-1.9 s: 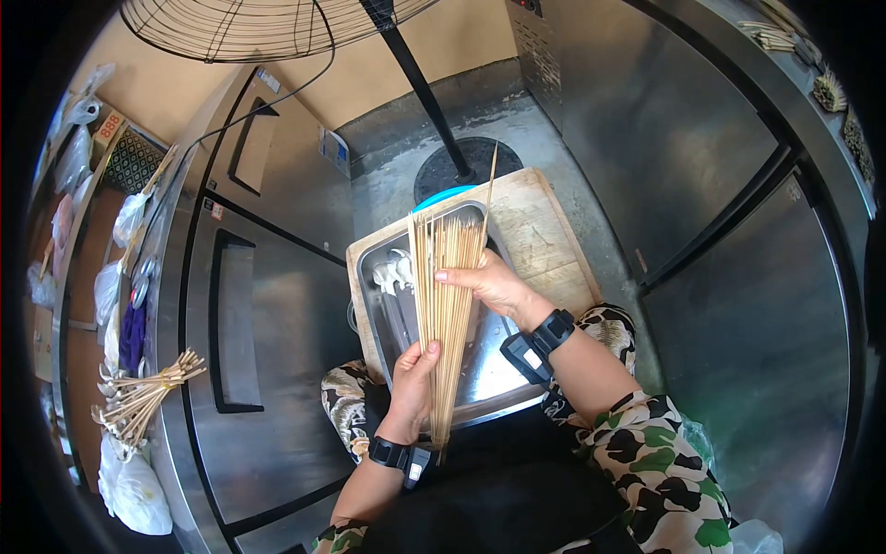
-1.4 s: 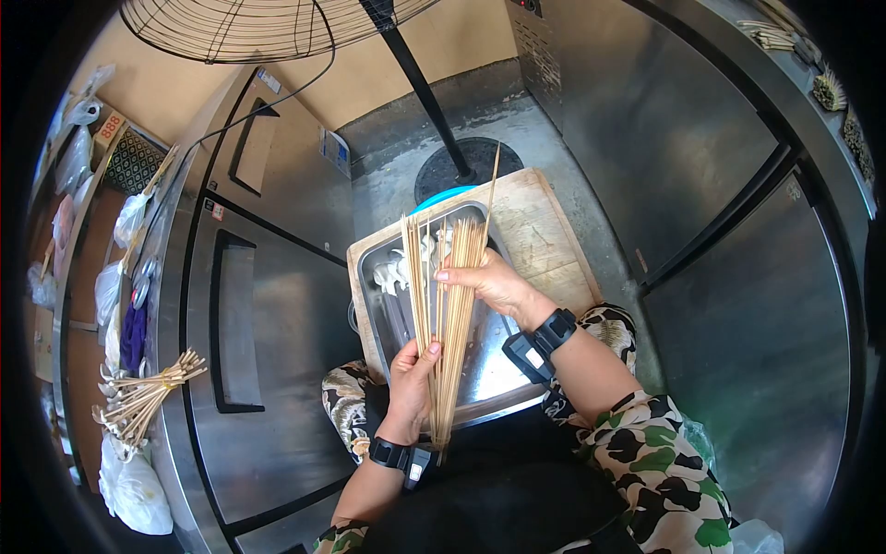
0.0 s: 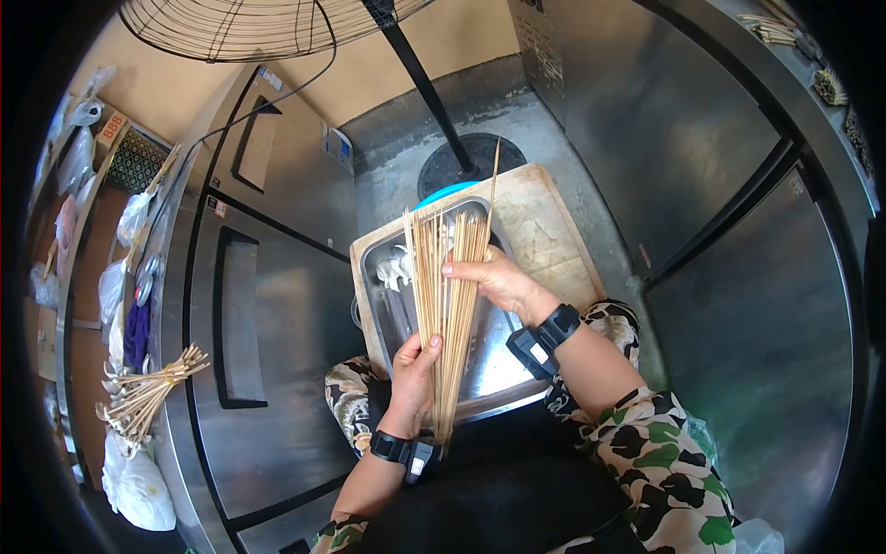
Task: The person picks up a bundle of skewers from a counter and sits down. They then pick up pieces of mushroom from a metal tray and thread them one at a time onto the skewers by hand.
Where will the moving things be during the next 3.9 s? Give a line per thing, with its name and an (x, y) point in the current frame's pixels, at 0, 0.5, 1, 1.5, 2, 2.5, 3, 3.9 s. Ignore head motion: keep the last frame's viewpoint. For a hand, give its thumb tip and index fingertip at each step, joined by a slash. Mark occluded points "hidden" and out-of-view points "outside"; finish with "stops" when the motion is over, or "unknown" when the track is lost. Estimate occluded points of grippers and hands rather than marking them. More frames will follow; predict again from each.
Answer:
bundle of bamboo skewers: (448, 316) (454, 314) (456, 314) (460, 315) (459, 316) (463, 314) (456, 313) (423, 314)
left hand: (438, 337)/(446, 330) (444, 339)/(451, 331) (444, 339)/(446, 336) (441, 338)/(443, 325) (436, 337)/(441, 327) (438, 336)/(447, 329) (458, 328)/(468, 327) (435, 332)/(435, 321)

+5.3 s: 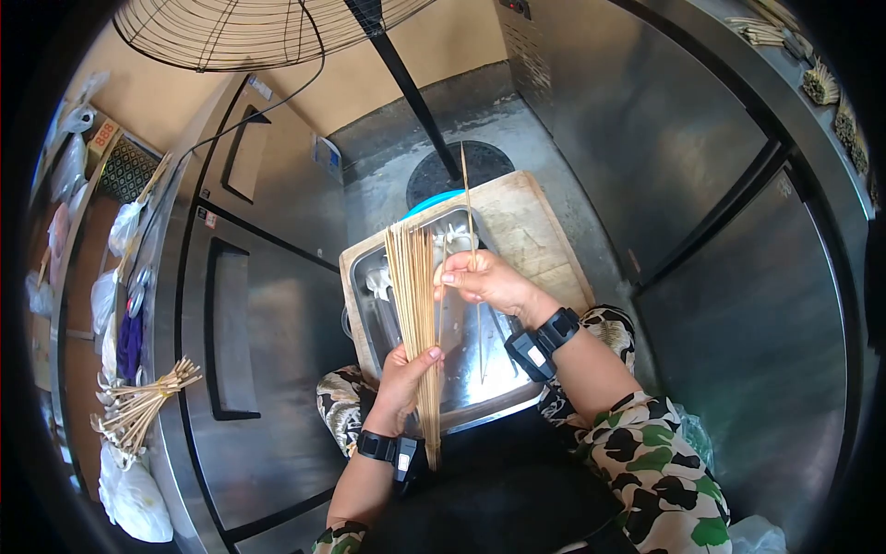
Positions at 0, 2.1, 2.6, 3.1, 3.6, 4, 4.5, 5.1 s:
bundle of bamboo skewers: (418, 327) hidden hidden (349, 327) (346, 347) (367, 377) (352, 382) (320, 376)
single bamboo skewer: (473, 258) hidden (520, 397) (520, 402) (520, 408) (530, 371) (545, 351) (399, 368)

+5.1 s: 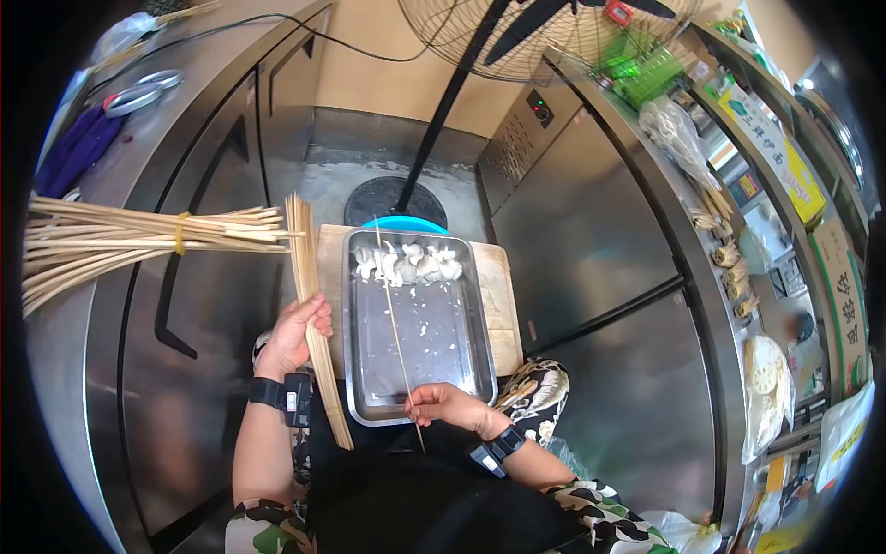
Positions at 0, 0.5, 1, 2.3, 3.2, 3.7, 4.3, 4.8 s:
bundle of bamboo skewers: (313, 319) (304, 322) (312, 322) (494, 356) (485, 350) (487, 346) (493, 333) (495, 338)
single bamboo skewer: (397, 339) (405, 411) (171, 31) hidden hidden hidden hidden hidden
single bamboo skewer: hidden hidden hidden hidden hidden (474, 340) (482, 319) (481, 326)
left hand: (320, 293)/(319, 303) (312, 299)/(317, 307) (320, 299)/(323, 303) (501, 357)/(511, 361) (460, 286)/(459, 290) (453, 276)/(450, 280) (427, 251)/(415, 250) (411, 255)/(416, 252)
right hand: (413, 412)/(408, 411) (414, 433)/(409, 433) (308, 24)/(318, 6) (473, 304)/(458, 308) (466, 312)/(458, 303) (471, 314)/(467, 310) (479, 297)/(479, 295) (475, 304)/(476, 303)

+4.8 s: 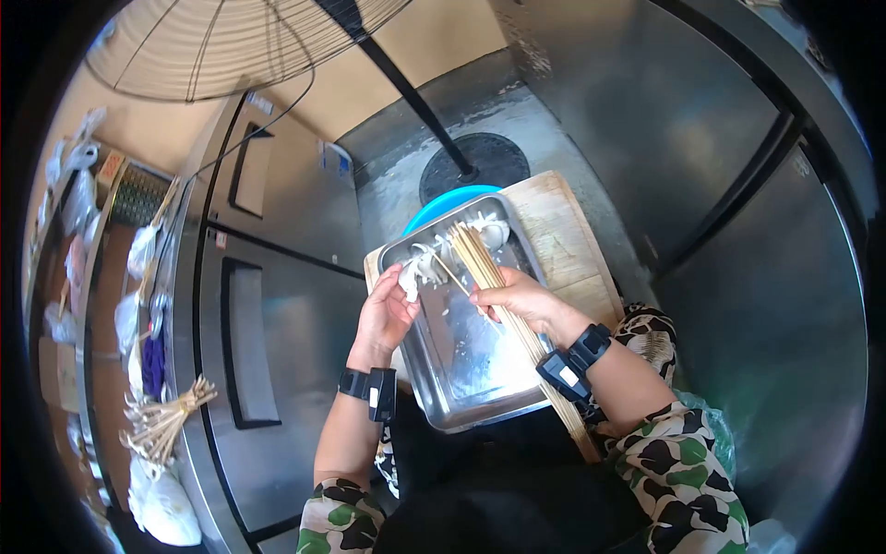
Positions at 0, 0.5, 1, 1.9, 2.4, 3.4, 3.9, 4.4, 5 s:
bundle of bamboo skewers: (518, 328) (495, 347) (493, 346) (497, 341) (498, 342) (506, 342) stops
single bamboo skewer: (493, 321) (468, 352) (469, 351) (470, 343) (472, 344) (486, 340) (486, 332) (486, 341) (266, 268)
white mushroom piece: (408, 281) (388, 283) (391, 279) (393, 289) (403, 296) (352, 286) (453, 311) stops
left hand: (393, 274)/(401, 265) (371, 281)/(373, 271) (373, 276)/(374, 267) (377, 282)/(378, 269) (394, 286)/(394, 272) (347, 265)/(356, 264) (438, 306)/(439, 296) (453, 300)/(461, 307) (264, 323)/(280, 295)
right hand: (472, 299)/(478, 295) (454, 341)/(453, 325) (454, 343)/(455, 326) (460, 334)/(458, 319) (462, 334)/(459, 320) (463, 327)/(465, 314) (465, 320)/(467, 308) (467, 322)/(469, 311) (470, 300)/(472, 301)

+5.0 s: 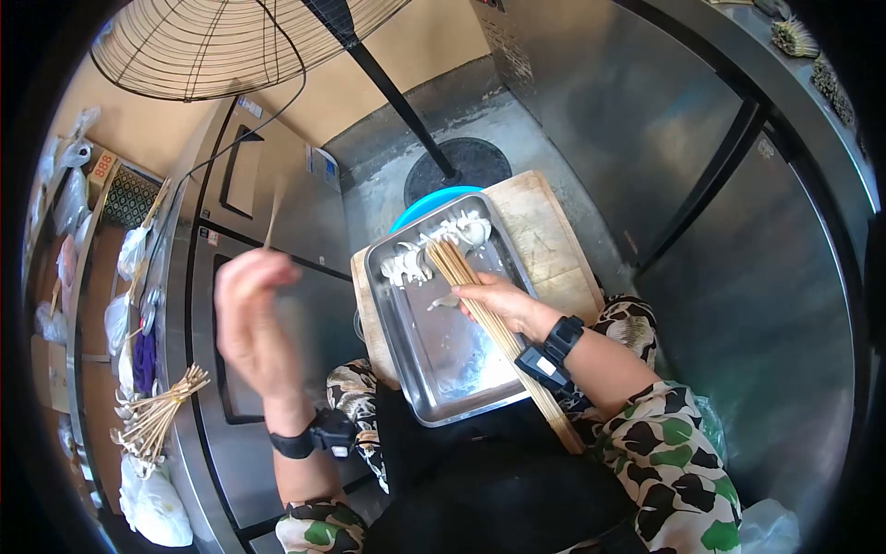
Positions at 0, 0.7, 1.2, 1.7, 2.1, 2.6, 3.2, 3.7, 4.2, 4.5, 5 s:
single bamboo skewer: (269, 242) (463, 310) (456, 321) (387, 295) (348, 278) (342, 271) (410, 270) (462, 297) (471, 317) (467, 315) (247, 241)
left hand: (264, 292)/(280, 268) (480, 349)/(479, 341) (424, 270)/(424, 274) (354, 269)/(361, 271) (309, 256)/(311, 257) (289, 242)/(291, 238) (383, 237)/(384, 235) (461, 292)/(458, 294) (470, 306)/(469, 308) (462, 297)/(462, 300) (218, 258)/(229, 235)
right hand: (454, 291)/(456, 292) (451, 298)/(449, 292) (445, 318)/(440, 303) (447, 291)/(444, 298) (448, 291)/(446, 297) (449, 293)/(447, 292) (450, 296)/(446, 292) (459, 276)/(448, 297) (452, 283)/(445, 300) (453, 278)/(446, 299) (455, 287)/(455, 293)

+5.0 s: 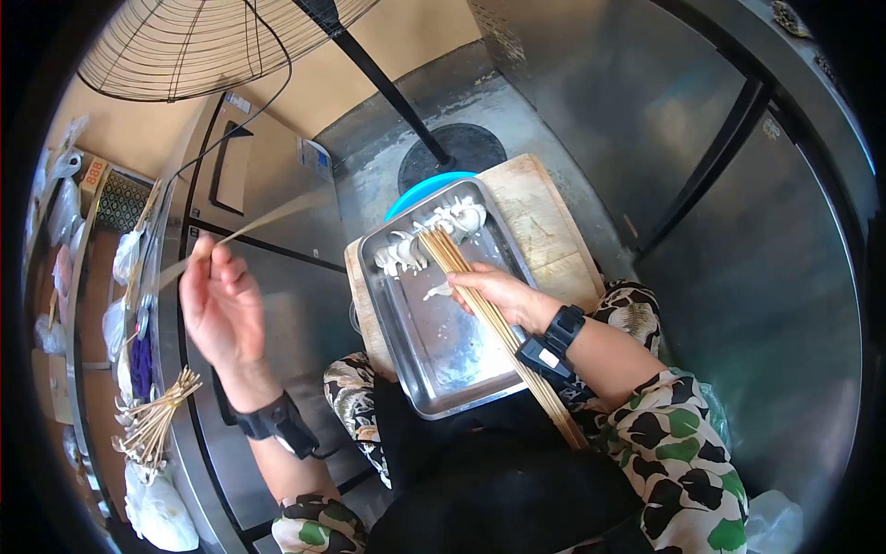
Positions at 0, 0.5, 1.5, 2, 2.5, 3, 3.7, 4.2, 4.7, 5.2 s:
single bamboo skewer: (228, 238) (389, 246) (400, 201) (405, 217) (374, 203) (385, 222) (444, 248) (481, 323) (357, 243) (372, 220)
left hand: (200, 258)/(210, 233) (412, 279)/(404, 269) (459, 299)/(455, 294) (459, 320)/(457, 316) (454, 320)/(450, 316) (438, 277)/(435, 270) (493, 325)/(488, 320) (524, 379)/(520, 376) (421, 280)/(423, 281) (438, 273)/(437, 274)
right hand: (450, 276)/(451, 282) (455, 267)/(455, 278) (459, 259)/(442, 277) (456, 265)/(450, 280) (455, 268)/(449, 282) (457, 262)/(443, 279) (457, 267)/(448, 286) (449, 271)/(445, 283) (458, 259)/(447, 283) (456, 268)/(445, 277)

